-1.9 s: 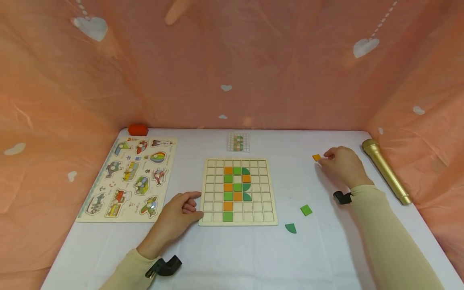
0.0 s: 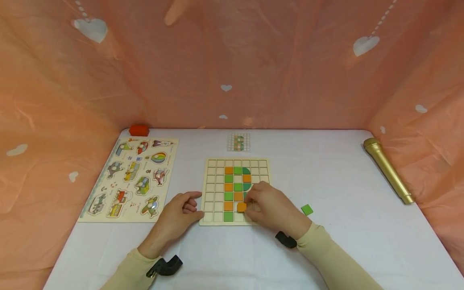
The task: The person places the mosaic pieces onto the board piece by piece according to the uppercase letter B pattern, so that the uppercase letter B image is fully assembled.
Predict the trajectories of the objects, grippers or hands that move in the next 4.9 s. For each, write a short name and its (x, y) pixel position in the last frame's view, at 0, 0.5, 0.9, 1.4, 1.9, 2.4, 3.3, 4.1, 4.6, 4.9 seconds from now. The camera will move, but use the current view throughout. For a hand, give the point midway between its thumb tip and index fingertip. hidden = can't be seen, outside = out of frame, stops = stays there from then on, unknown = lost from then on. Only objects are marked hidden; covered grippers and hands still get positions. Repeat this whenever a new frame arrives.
orange square mosaic tile: (242, 207) (239, 216) stops
light green square mosaic tile: (307, 209) (307, 209) (307, 209) (307, 209) (307, 209) (307, 209) (283, 205) (249, 205) stops
right hand: (246, 208) (240, 217) (240, 218) (240, 218) (266, 207) (301, 209) (281, 208) (247, 208) stops

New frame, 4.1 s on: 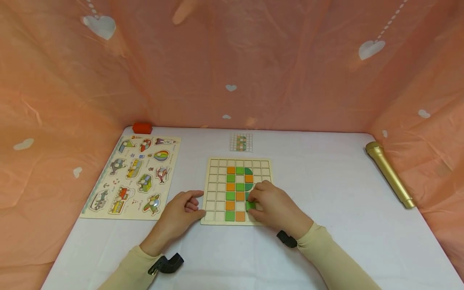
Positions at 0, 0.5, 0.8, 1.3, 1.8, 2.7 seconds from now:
right hand: (248, 207) (247, 207) (247, 207) (262, 210) (290, 228) unknown

